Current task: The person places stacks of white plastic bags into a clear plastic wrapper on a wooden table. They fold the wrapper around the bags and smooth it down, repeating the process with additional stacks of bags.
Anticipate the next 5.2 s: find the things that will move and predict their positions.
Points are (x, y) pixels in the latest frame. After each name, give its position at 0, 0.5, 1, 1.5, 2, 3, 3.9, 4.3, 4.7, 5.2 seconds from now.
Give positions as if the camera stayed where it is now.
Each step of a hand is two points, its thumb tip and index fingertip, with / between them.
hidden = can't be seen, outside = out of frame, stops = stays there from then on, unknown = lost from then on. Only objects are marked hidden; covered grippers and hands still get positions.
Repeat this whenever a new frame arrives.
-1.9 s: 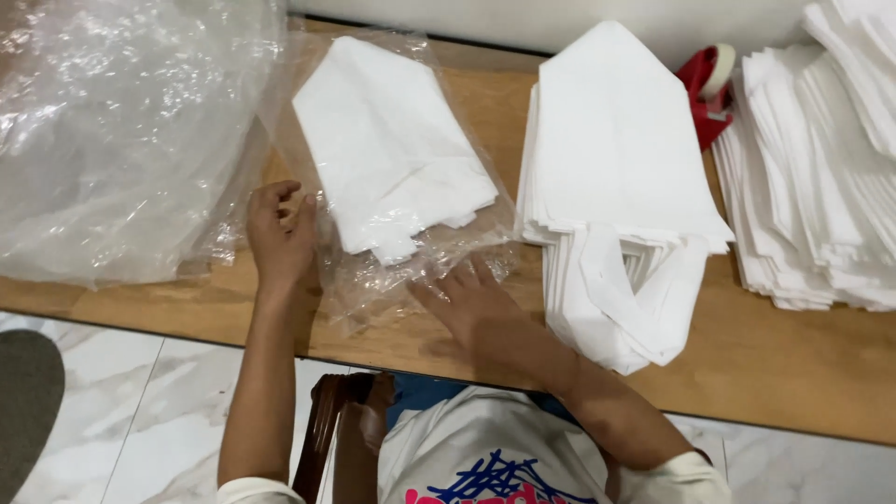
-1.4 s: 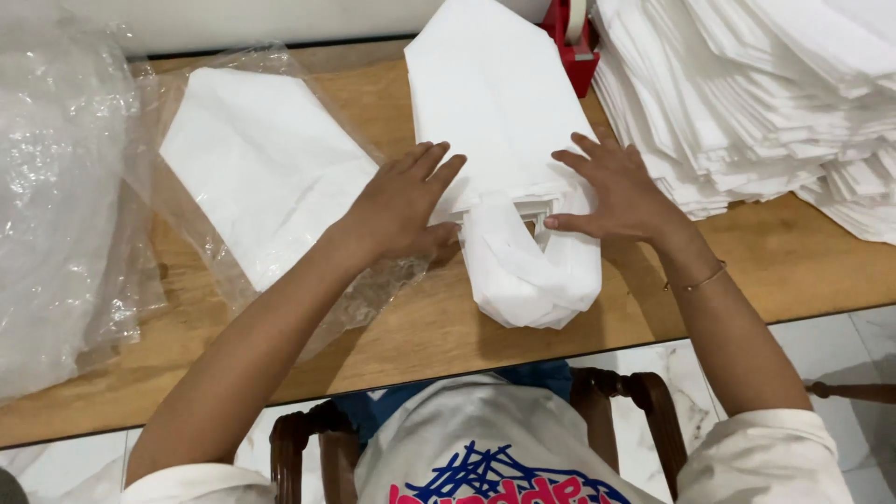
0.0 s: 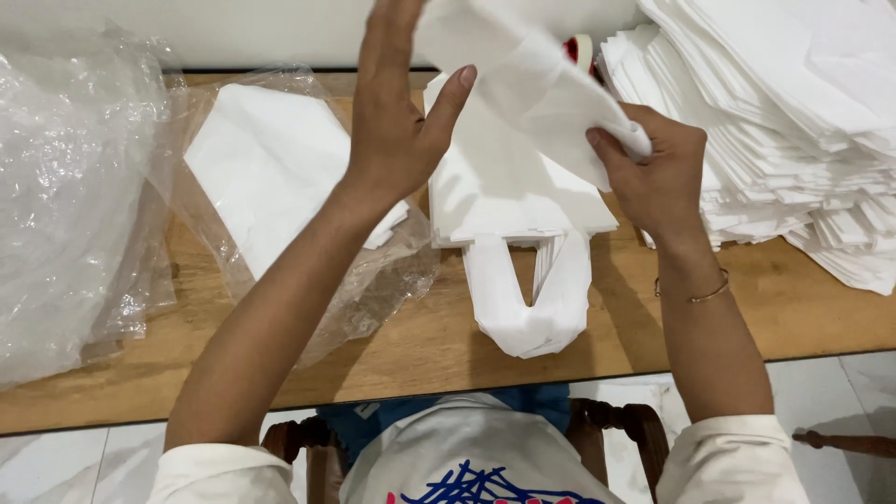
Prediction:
clear plastic wrapper: (291, 210) (291, 210) (291, 210) (291, 210) (291, 210) (291, 210) (277, 185) (284, 202) (279, 196) (279, 204)
white bag with handles: (539, 77) (498, 125) (473, 148) (468, 147) (474, 143) (483, 145) (403, 300) (299, 223) (269, 187) (278, 196)
left hand: (467, 74)/(436, 4) (506, 134)/(429, 127) (448, 171)/(385, 104) (445, 167)/(373, 99) (440, 192)/(413, 140) (406, 301)/(408, 238) (257, 173)/(295, 137) (322, 211)/(342, 178) (357, 234)/(354, 207) (359, 266)/(373, 234)
right hand: (594, 131)/(596, 131) (529, 149)/(534, 149) (565, 158)/(577, 154) (542, 181)/(583, 136) (536, 193)/(564, 143) (510, 197)/(482, 159) (586, 450)/(554, 398) (396, 344)/(366, 325) (333, 274)/(318, 261) (350, 269)/(337, 252)

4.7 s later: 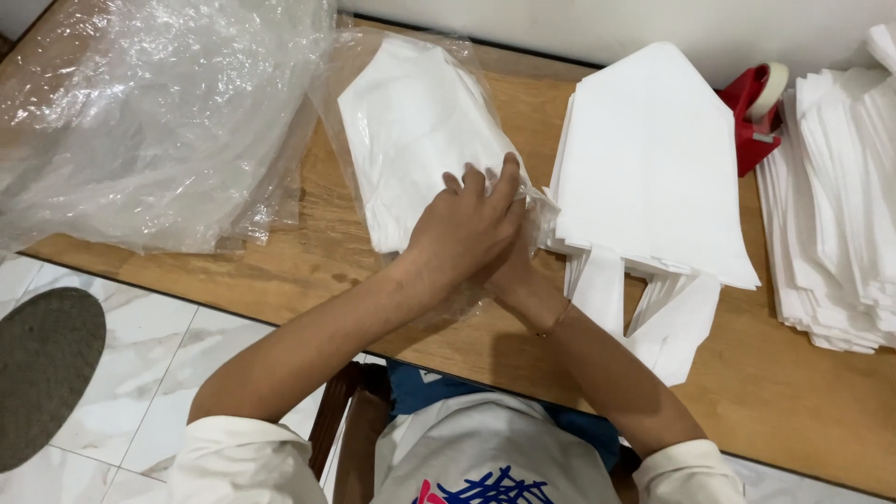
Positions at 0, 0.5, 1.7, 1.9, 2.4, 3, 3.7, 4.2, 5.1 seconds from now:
clear plastic wrapper: (427, 161) (417, 166) (418, 168) (422, 168) (429, 166) (472, 175) stops
white bag with handles: (655, 182) (655, 182) (655, 182) (655, 182) (655, 182) (655, 182) (653, 178) (683, 194) (656, 201)
left hand: (497, 220)/(503, 193) (484, 251)/(506, 224) (477, 283)/(498, 251) (480, 286)/(501, 251) (513, 312)/(553, 268) (591, 273)/(634, 235) (580, 250)/(622, 231) (699, 168)/(728, 164) (741, 252)/(677, 246)
right hand: (458, 251)/(447, 234) (460, 248)/(452, 228) (466, 253)/(454, 224) (448, 249)/(437, 222) (486, 302)/(467, 278) (691, 317)/(706, 255) (707, 313)/(717, 259) (792, 255)/(817, 211) (733, 260)/(731, 247)

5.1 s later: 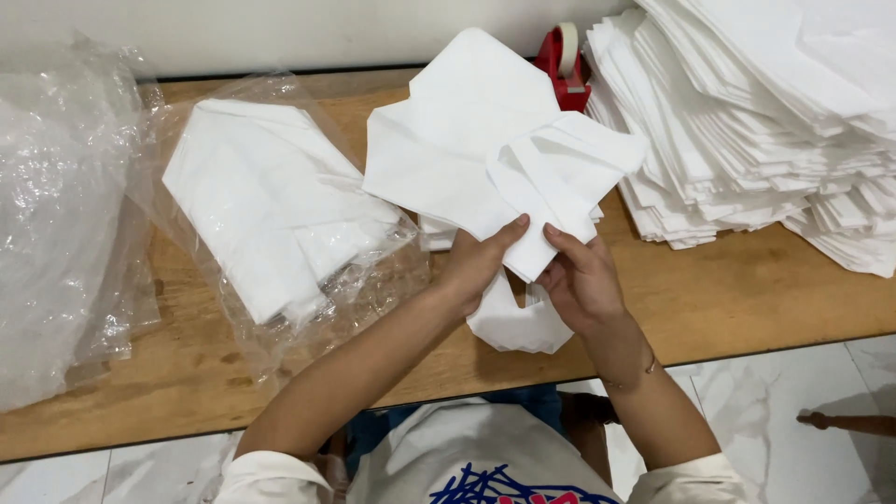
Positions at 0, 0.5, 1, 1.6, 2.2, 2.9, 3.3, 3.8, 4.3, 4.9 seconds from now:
clear plastic wrapper: (283, 224) (283, 224) (283, 224) (283, 224) (283, 224) (239, 226) (245, 221) (238, 223) (229, 221) (245, 216)
white bag with handles: (497, 175) (520, 204) (520, 209) (507, 162) (517, 161) (444, 240) (392, 296) (246, 212) (227, 211) (254, 199)
left hand: (546, 208)/(514, 214) (510, 252)/(499, 224) (510, 237)/(448, 201) (534, 180)/(498, 174) (488, 303)/(492, 252) (251, 225)/(274, 207) (278, 213)/(316, 166) (321, 236)/(331, 208) (339, 282)/(340, 249) (358, 306)/(356, 261)
right hand: (551, 214)/(553, 200) (641, 205)/(641, 186) (618, 219)/(634, 185) (517, 262)/(547, 183) (576, 235)/(559, 186) unknown

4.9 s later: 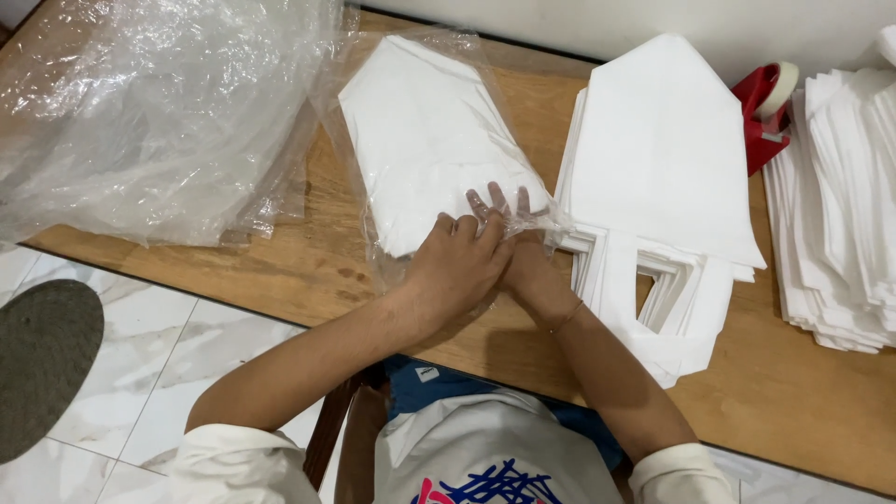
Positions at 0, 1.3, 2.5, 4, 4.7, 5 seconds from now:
white bag with handles: (666, 171) (666, 171) (737, 184) (714, 203) (726, 201) (753, 176)
left hand: (491, 278)/(505, 237) (614, 301)/(632, 240) (661, 201)/(709, 205) (670, 236)/(620, 162) (681, 254)/(654, 178) (781, 194)/(718, 168)
right hand: (467, 261)/(457, 210) (645, 281)/(635, 242) (778, 300)/(785, 216) (810, 268)/(851, 265) (751, 276)/(788, 226) (678, 277)/(743, 217)

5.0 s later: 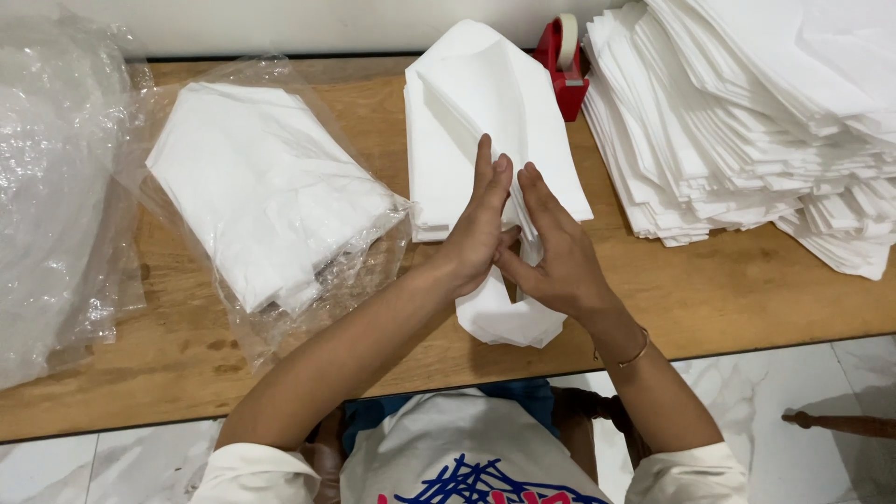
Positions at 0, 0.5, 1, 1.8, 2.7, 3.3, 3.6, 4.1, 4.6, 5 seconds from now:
clear plastic wrapper: (272, 207) (272, 207) (244, 213) (246, 211) (253, 219) (263, 209) (253, 210) stops
white bag with handles: (490, 140) (501, 158) (491, 291) (273, 229) (253, 209) (256, 202) (253, 195) (261, 190) (250, 191) (252, 188)
left hand: (509, 151)/(487, 136) (391, 292)/(406, 244) (252, 244)/(297, 202) (299, 222)/(316, 176) (343, 285)/(351, 243) (354, 313)/(362, 257) (356, 300)/(355, 262) (351, 299)/(352, 269) (354, 315)/(360, 280) (233, 348)/(222, 298)
right hand: (496, 243)/(523, 173) (571, 219)/(557, 196) (664, 421)/(644, 410) (367, 337)/(351, 324) (350, 282)/(368, 224) (322, 294)/(321, 254) (316, 274)/(279, 252) (312, 283)/(289, 250) (313, 268)/(280, 236) (319, 262)/(293, 242)

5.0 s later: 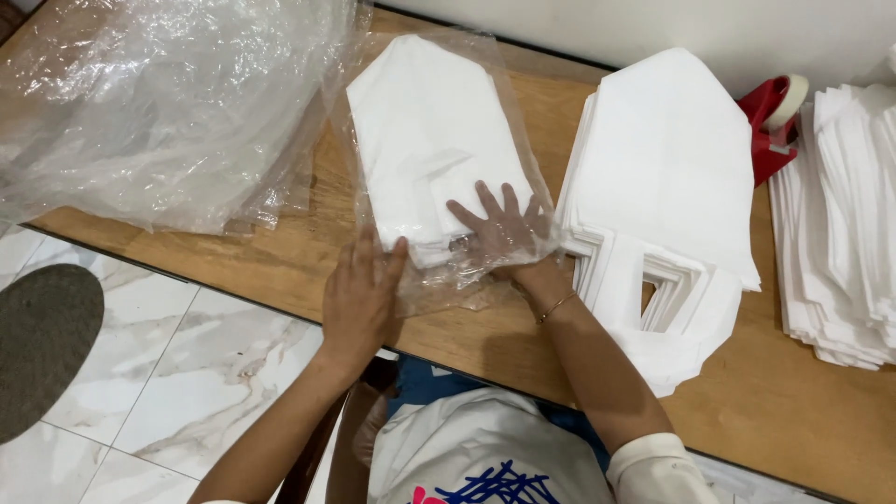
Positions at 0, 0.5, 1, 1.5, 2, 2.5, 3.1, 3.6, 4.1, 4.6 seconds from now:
white bag with handles: (666, 185) (666, 185) (666, 185) (666, 185) (666, 185) (666, 185) (697, 182) (823, 148) (712, 192) (688, 209)
left hand: (385, 283)/(405, 238) (344, 263)/(358, 246) (422, 279)/(427, 264) (416, 287)/(423, 274) (508, 345)/(520, 304) (585, 270)/(652, 223) (624, 222)/(665, 211) (787, 221)/(781, 167) (733, 224)/(679, 187) (680, 224)/(623, 175)
right hand: (461, 236)/(452, 209) (422, 242)/(432, 183) (426, 226)/(453, 191) (437, 259)/(446, 205) (492, 337)/(484, 291) (727, 286)/(727, 257) (770, 311)/(784, 258) outside (833, 247)/(828, 256) (760, 274)/(818, 242)

